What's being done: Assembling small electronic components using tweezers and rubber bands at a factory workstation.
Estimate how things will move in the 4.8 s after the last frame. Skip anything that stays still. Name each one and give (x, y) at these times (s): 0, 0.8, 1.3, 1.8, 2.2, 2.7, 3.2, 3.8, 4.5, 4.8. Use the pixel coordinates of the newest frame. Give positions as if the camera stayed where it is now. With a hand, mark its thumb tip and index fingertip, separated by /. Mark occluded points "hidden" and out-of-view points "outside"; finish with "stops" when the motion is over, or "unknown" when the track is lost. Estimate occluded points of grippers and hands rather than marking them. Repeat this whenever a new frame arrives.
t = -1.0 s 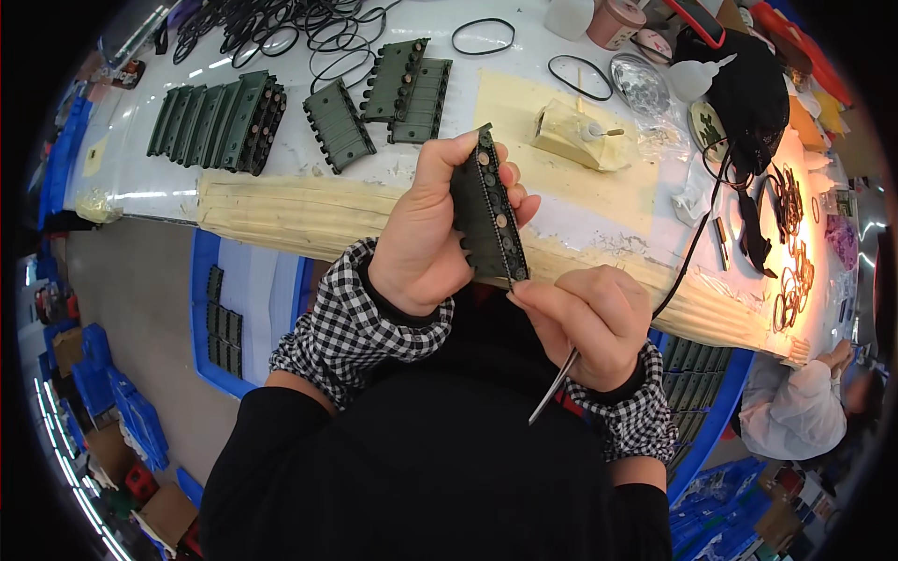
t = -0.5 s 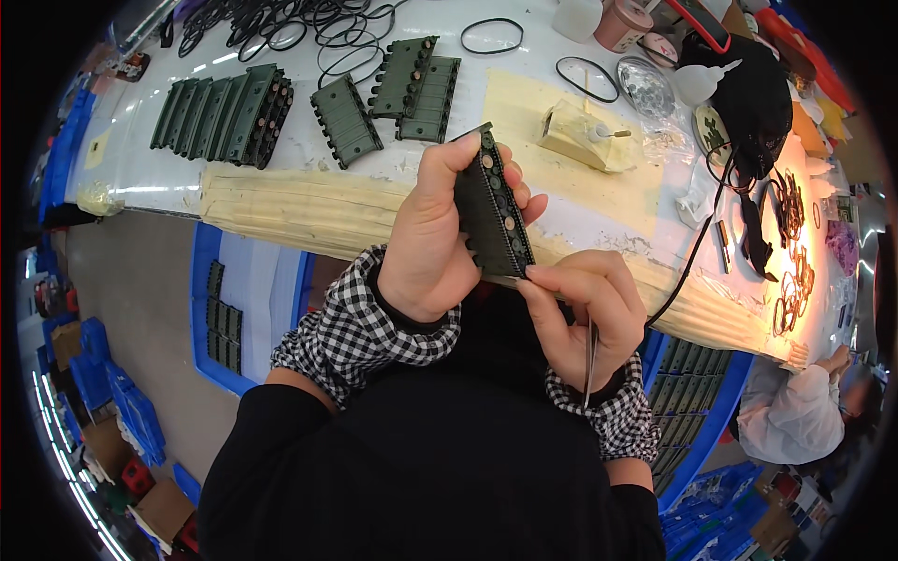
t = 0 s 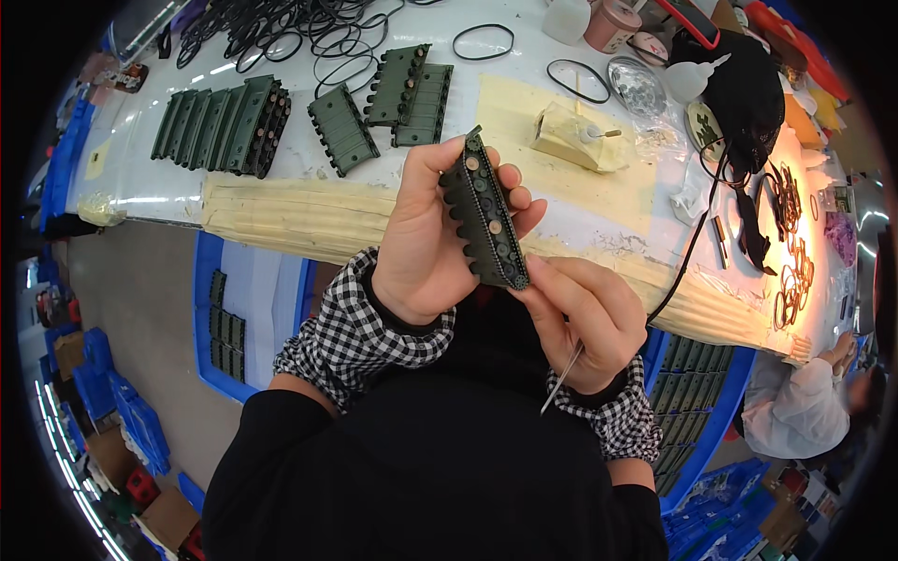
green toy tank chassis with rubber track: (483, 213) (473, 213) (492, 222) (480, 206) (493, 224) (502, 229) (499, 214) (500, 218) (511, 270) (513, 278)
metal tweezers: (570, 367) (614, 304) (621, 279) (626, 240) (628, 253) (627, 258) (631, 280) (627, 280) (652, 277) (668, 281)
left hand: (446, 134)/(487, 158) (504, 227)/(501, 209) (510, 237)/(506, 206) (499, 198)/(501, 198) (491, 201)/(507, 203) (499, 202)/(519, 211) (519, 229)/(524, 213) (525, 234)/(521, 221) (498, 205)/(538, 240) (508, 215)/(543, 255)
right hand: (517, 290)/(535, 262) (539, 245)/(547, 222) (539, 228)/(544, 218) (618, 184)/(578, 179) (638, 196)/(628, 159) (643, 199)/(628, 152) (557, 227)/(565, 215) (574, 228)/(558, 224) (588, 268)/(601, 228) (591, 270)/(599, 237)

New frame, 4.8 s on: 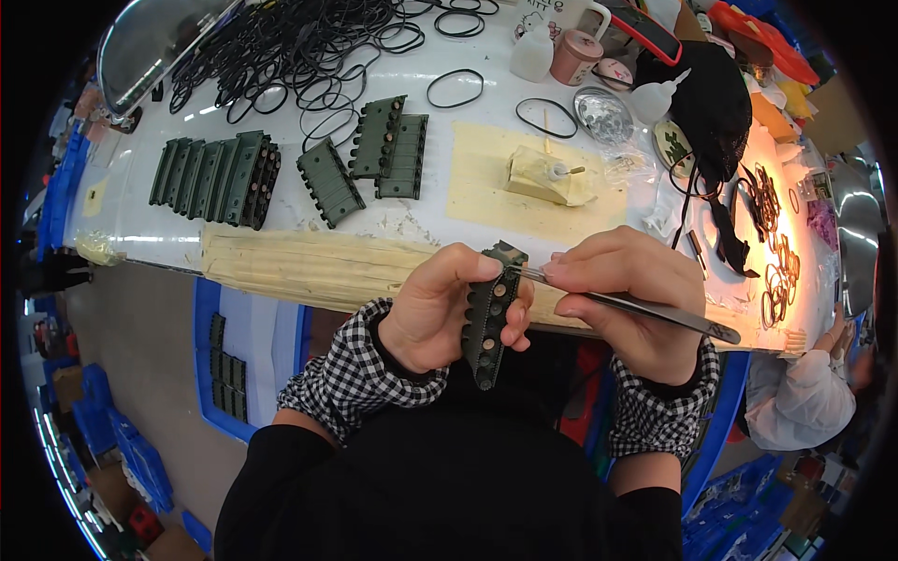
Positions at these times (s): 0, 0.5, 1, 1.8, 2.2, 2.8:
green toy tank chassis with rubber track: (491, 314) (494, 321) (494, 315) (489, 306) (485, 303) (488, 289)
metal tweezers: (629, 304) (628, 312) (630, 318) (627, 296) (601, 332) (594, 323)
left hand: (482, 258)/(517, 290) (498, 267)/(524, 299) (494, 266)/(524, 297) (474, 262)/(506, 286) (468, 258)/(507, 278) (470, 259)/(508, 259)
right hand: (557, 302)/(561, 272) (555, 317)/(568, 294) (555, 326)/(550, 292) (584, 297)/(571, 266) (542, 307)/(544, 284) (543, 301)/(544, 278)

